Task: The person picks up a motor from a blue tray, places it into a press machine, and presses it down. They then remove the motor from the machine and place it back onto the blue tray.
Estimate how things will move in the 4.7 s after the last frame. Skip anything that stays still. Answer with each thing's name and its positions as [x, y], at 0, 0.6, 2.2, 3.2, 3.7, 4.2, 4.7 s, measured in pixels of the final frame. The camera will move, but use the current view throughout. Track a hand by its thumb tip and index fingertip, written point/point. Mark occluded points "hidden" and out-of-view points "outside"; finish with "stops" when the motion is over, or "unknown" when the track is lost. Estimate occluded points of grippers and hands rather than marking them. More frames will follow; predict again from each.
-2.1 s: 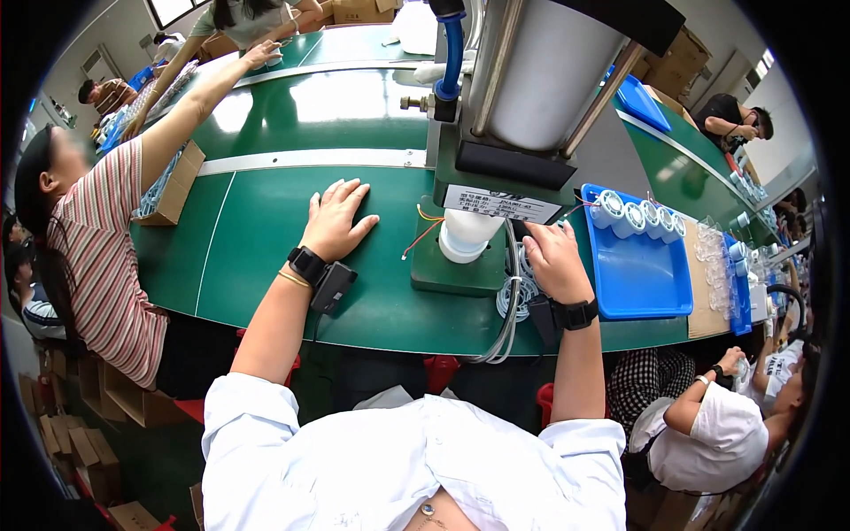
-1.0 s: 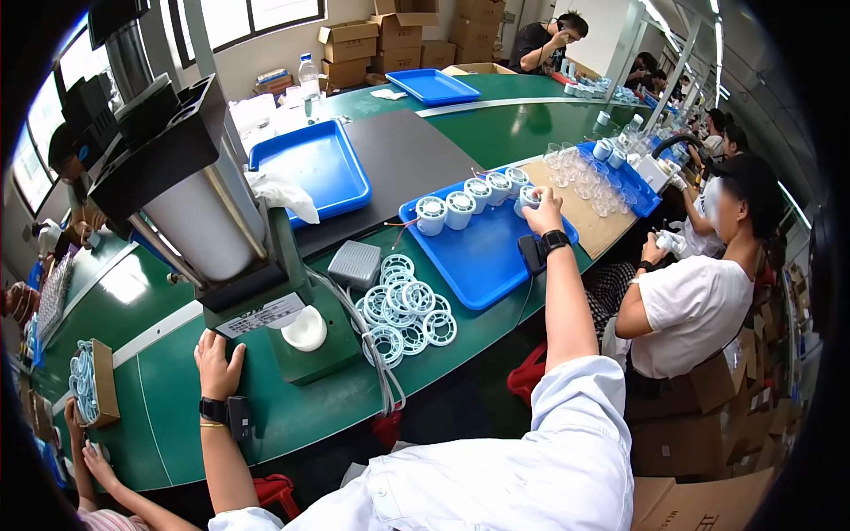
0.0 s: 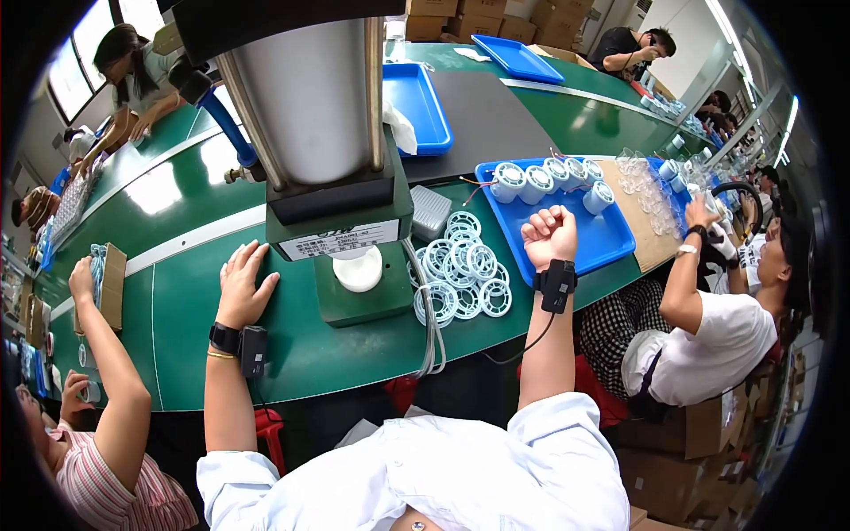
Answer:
left hand: [273, 279]/[263, 248] [272, 280]/[261, 248] [260, 273]/[266, 273] [260, 272]/[267, 275] [261, 272]/[267, 274] [263, 272]/[268, 274] [161, 306]/[155, 290]
right hand: [560, 203]/[556, 215] [555, 202]/[555, 219] [534, 214]/[537, 220] stops

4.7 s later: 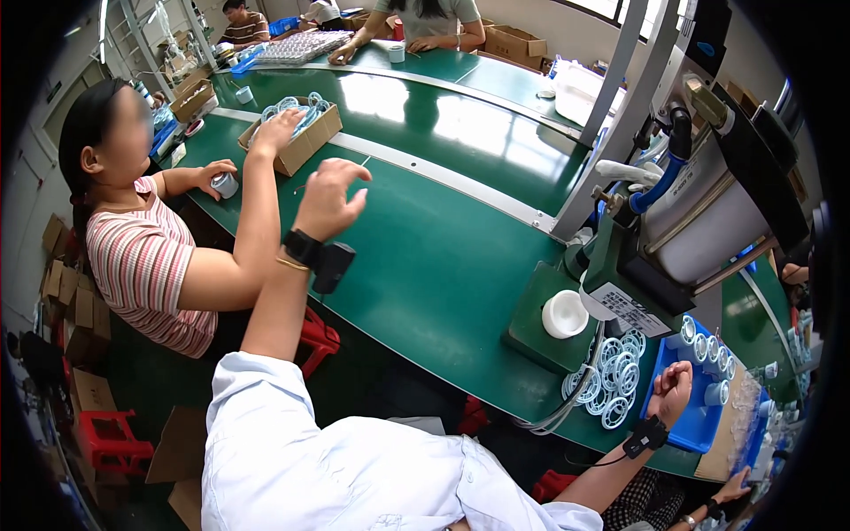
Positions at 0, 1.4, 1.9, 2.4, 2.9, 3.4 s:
light blue cylindrical motor with wires: hidden [571, 305] [563, 312] [566, 309] [707, 388] [711, 383]
left hand: [359, 194]/[365, 178] [569, 331]/[578, 281] [476, 252]/[476, 221] [466, 248]/[472, 219] [461, 246]/[466, 218] [471, 250]/[477, 222]
right hand: [678, 367]/[677, 371] [653, 352]/[651, 349] [614, 336]/[613, 323] [567, 317]/[585, 292] [700, 384]/[723, 382] [657, 368]/[669, 352]

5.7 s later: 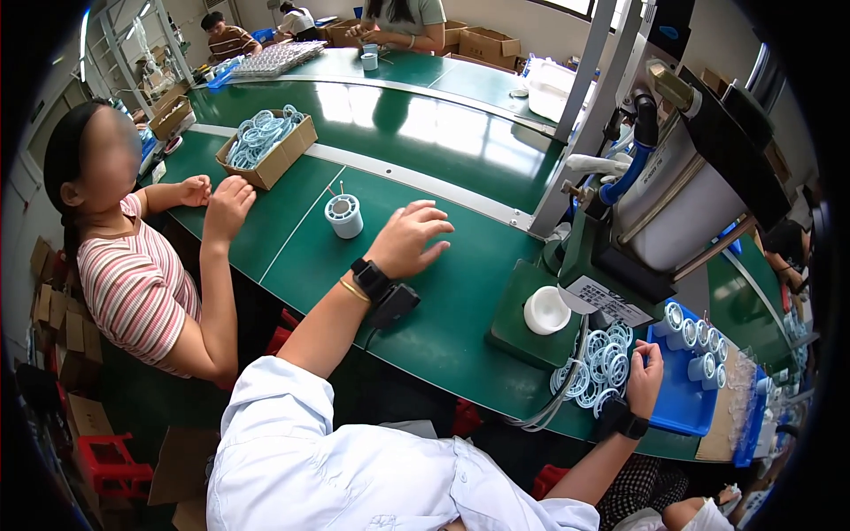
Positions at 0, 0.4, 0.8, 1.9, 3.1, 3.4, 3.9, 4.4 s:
light blue cylindrical motor with wires: [344, 216] [345, 224] [435, 239] [546, 309] [546, 309] [557, 308] [685, 363] [692, 362]
left hand: [441, 249]/[447, 224] [340, 239]/[345, 207] [436, 262]/[436, 224] [497, 278]/[505, 246] [453, 257]/[454, 227] [453, 254]/[457, 225] [453, 256]/[458, 225] [474, 266]/[473, 242]

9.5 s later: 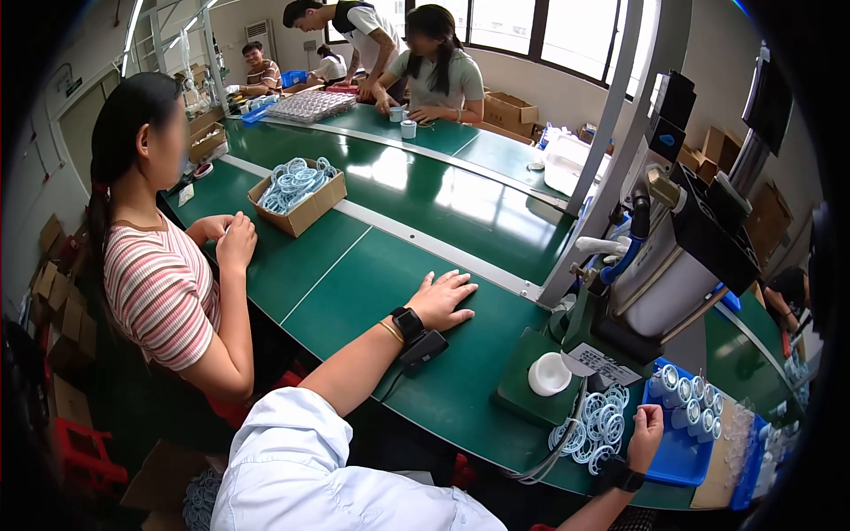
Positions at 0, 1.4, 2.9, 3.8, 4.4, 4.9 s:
light blue cylindrical motor with wires: hidden hidden hidden [511, 336] [553, 364] [545, 371]
left hand: [470, 316]/[474, 286] [467, 314]/[468, 287] [371, 257]/[361, 227] [509, 364]/[516, 321] [555, 392]/[564, 350] [484, 328]/[484, 294]

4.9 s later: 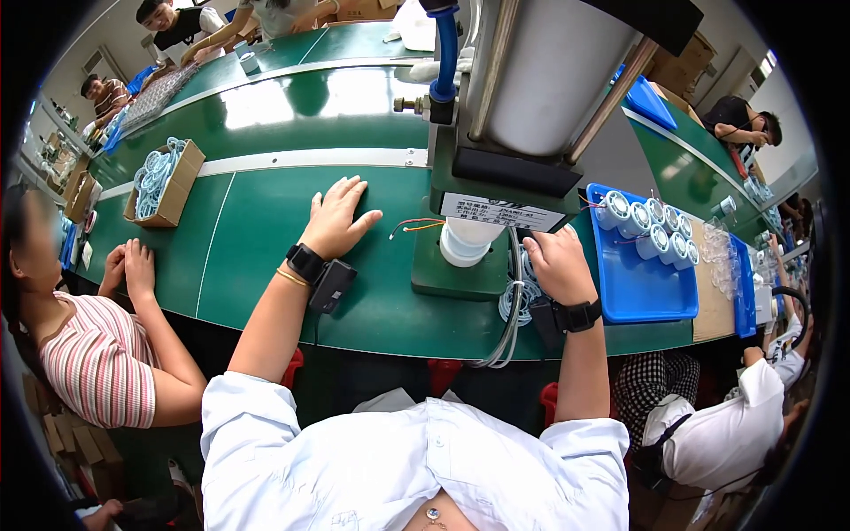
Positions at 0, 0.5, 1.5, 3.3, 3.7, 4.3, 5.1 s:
light blue cylindrical motor with wires: [469, 236] [454, 229] [642, 241] hidden hidden hidden hidden
left hand: [381, 216]/[368, 182] [373, 220]/[364, 186] [362, 221]/[356, 196] [386, 226]/[383, 197] stops
right hand: [528, 243]/[529, 223] [451, 244]/[458, 206] [636, 250]/[651, 225] [594, 249]/[593, 252] stops

